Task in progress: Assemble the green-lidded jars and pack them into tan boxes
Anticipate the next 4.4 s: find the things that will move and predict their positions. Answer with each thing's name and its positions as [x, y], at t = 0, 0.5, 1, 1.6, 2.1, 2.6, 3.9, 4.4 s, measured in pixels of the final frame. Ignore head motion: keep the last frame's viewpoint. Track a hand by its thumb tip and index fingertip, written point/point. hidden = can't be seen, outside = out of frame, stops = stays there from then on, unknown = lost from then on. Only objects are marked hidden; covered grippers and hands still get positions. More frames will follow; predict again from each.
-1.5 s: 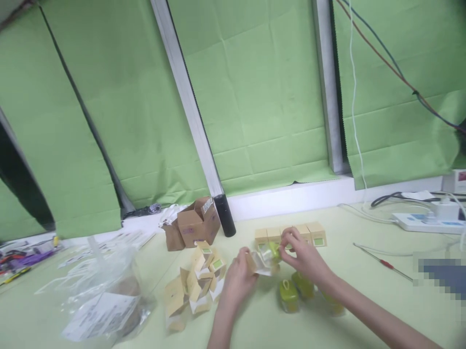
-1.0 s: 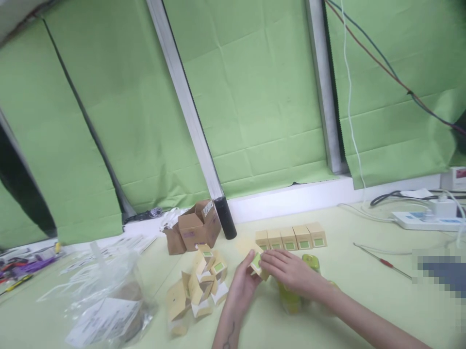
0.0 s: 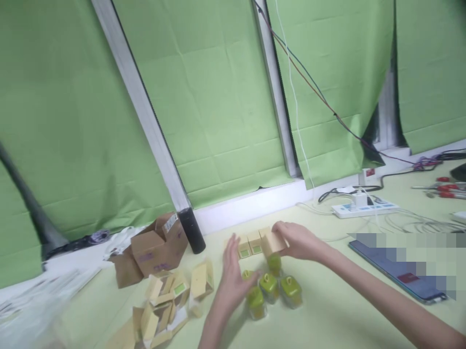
tan box with green label: [274, 242] [279, 295] [280, 285] [253, 269] [251, 268] [199, 271] hidden hidden
tan box with green label: [267, 242] [267, 242] [267, 242] [267, 242] [267, 242] [267, 242] [258, 287] [224, 271]
green jar lid with loop: hidden hidden [271, 282] [298, 244] [304, 262] [311, 282] stops
green jar lid with loop: hidden hidden hidden hidden hidden hidden [252, 278] [287, 242]
clear square jar base: hidden hidden hidden [290, 247] [300, 269] [312, 295] stops
left hand: [250, 266]/[235, 239] [267, 291]/[267, 278] [270, 294]/[269, 283] [253, 267]/[236, 254] [246, 260]/[257, 264] [201, 261]/[187, 259] [247, 293]/[252, 277] [236, 271]/[216, 262]
right hand: [279, 252]/[275, 235] [279, 284]/[270, 281] [282, 272]/[279, 276] [303, 241]/[307, 249] [279, 280]/[262, 274] [257, 239]/[254, 231] [262, 277]/[260, 281] [294, 239]/[295, 242]

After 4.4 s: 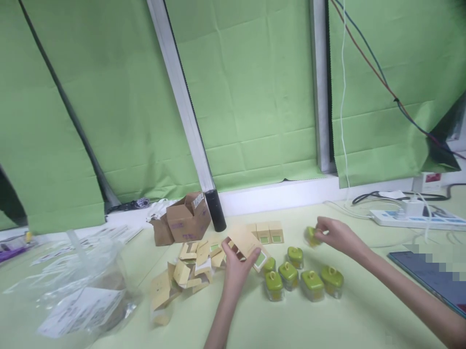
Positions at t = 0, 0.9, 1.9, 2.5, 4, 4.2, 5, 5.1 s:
tan box with green label: [246, 247] [220, 266] [222, 277] stops
tan box with green label: [276, 233] hidden [281, 267] [247, 246] [232, 237] hidden hidden hidden
tan box with green label: [264, 233] [264, 233] [264, 233] [264, 233] hidden hidden [272, 241] [267, 244]
green jar lid with loop: [312, 235] hidden hidden [322, 258] [322, 258] [322, 258] hidden hidden
left hand: [257, 250]/[237, 239] [235, 255]/[218, 247] [271, 269]/[274, 259] [252, 246]/[235, 239] [226, 230]/[226, 228] unknown
right hand: [319, 233]/[321, 236] [262, 233]/[258, 223] [282, 256]/[276, 260] [300, 236]/[304, 240] [245, 239]/[239, 238] [251, 230]/[249, 221] [275, 247]/[269, 236] [275, 254]/[275, 253]

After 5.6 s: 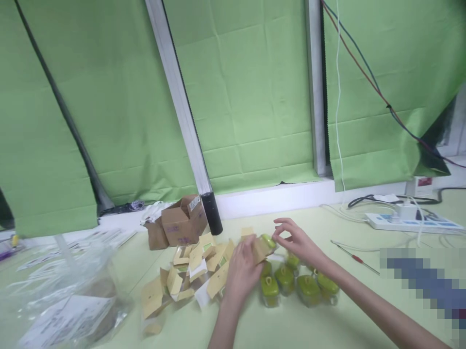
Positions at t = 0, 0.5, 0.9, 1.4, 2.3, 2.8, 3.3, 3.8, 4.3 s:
tan box with green label: [261, 249] [242, 246] [223, 236] [203, 240] hidden hidden hidden hidden hidden
tan box with green label: [247, 233] [247, 233] [247, 237] [247, 240] [272, 261] [248, 254] [187, 310] [183, 314] [183, 319]
green jar lid with loop: [269, 241] hidden hidden hidden hidden [283, 253] stops
green jar lid with loop: hidden hidden hidden hidden [280, 250] [256, 233] [267, 247] [264, 227] [275, 246]
clear square jar base: hidden hidden hidden hidden hidden [250, 238] [252, 245] [254, 250] [254, 250]
left hand: [257, 262]/[255, 239] [245, 242]/[246, 241] [227, 229]/[232, 231] [204, 227]/[189, 223] [264, 267]/[266, 260] [243, 269]/[234, 252] [193, 314]/[171, 298] [199, 315]/[165, 299] [281, 310]/[266, 275]
right hand: [275, 234]/[273, 239] [273, 245]/[266, 230] [245, 241]/[232, 242] [244, 231]/[243, 225] [273, 260]/[269, 260] [259, 231]/[257, 233] [264, 239]/[263, 233] [266, 227]/[266, 222] [272, 241]/[269, 236]

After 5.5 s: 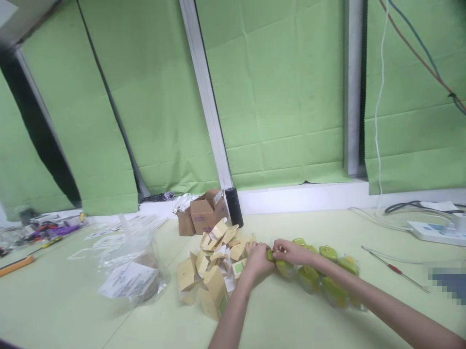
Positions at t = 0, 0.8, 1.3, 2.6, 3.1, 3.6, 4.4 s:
green jar lid with loop: [284, 266] [279, 234] hidden hidden hidden hidden hidden
green jar lid with loop: [308, 275] [308, 275] [308, 275] [295, 256] hidden hidden hidden
green jar lid with loop: [322, 263] [322, 263] [322, 263] [322, 263] [322, 263] [322, 263] [319, 246]
left hand: [275, 263]/[273, 256] [281, 266]/[267, 237] [278, 286]/[269, 270] [293, 298]/[285, 280] [302, 269]/[294, 242] [309, 270]/[300, 242] unknown
right hand: [273, 254]/[271, 250] [276, 229]/[274, 227] [280, 223]/[279, 218] [288, 249]/[284, 244] [306, 246]/[303, 241] [304, 233]/[302, 227] [319, 235]/[318, 232]

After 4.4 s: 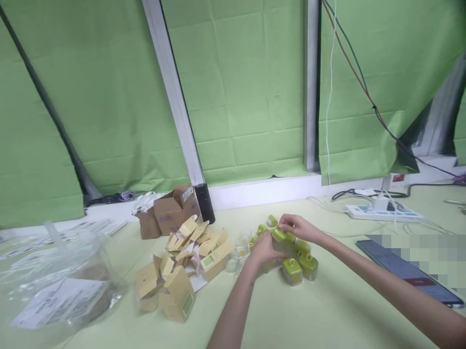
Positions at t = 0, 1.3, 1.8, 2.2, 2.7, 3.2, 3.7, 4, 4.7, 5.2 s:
green jar lid with loop: [292, 268] [306, 258] hidden hidden hidden hidden hidden hidden hidden hidden
green jar lid with loop: hidden hidden hidden hidden hidden hidden [314, 215] [308, 271] [269, 264] [263, 271]
thin metal tool with red grip: [335, 245] [335, 245] [335, 245] [335, 245] [335, 245] [335, 245] [335, 245] [333, 244] [329, 241] [298, 285]
right hand: [281, 225]/[280, 223] [308, 247]/[311, 253] [303, 240]/[303, 234] [303, 238]/[303, 234] [300, 232]/[304, 235] [297, 227]/[296, 224] [316, 207]/[315, 214] [317, 240]/[313, 248] [324, 236]/[322, 250] [286, 290]/[284, 294]

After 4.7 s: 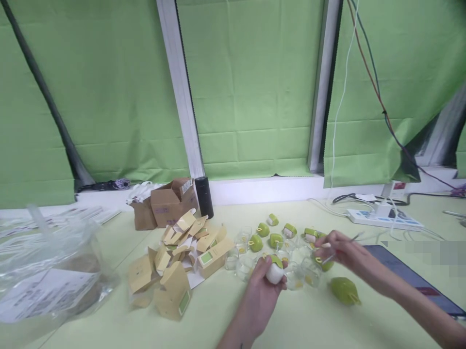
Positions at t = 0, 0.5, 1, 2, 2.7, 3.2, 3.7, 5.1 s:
green jar lid with loop: [344, 290] [344, 290] [344, 290] [344, 290] [344, 290] [344, 290] [344, 290] [272, 264]
green jar lid with loop: [274, 264] [266, 269] [273, 273] [279, 270] [281, 280] [280, 254] [251, 267] [243, 284]
white round insert: [275, 274] [271, 283] [277, 289] hidden hidden hidden [264, 283] hidden
thin metal tool with red grip: [336, 243] [301, 285] [299, 283] [301, 266] [305, 279] [313, 265] [349, 253] [306, 275]
left hand: [269, 257]/[271, 262] [268, 267]/[272, 264] [279, 278]/[277, 267] [285, 287]/[276, 260] [291, 299]/[280, 268] [284, 261]/[277, 249] [258, 272]/[254, 260] [276, 257]/[276, 258]
right hand: [333, 238]/[328, 252] [291, 291]/[287, 295] [300, 299]/[282, 275] [283, 265]/[281, 269] [286, 276]/[286, 286] [291, 264]/[287, 262] [329, 253]/[333, 263] [293, 271]/[290, 278]

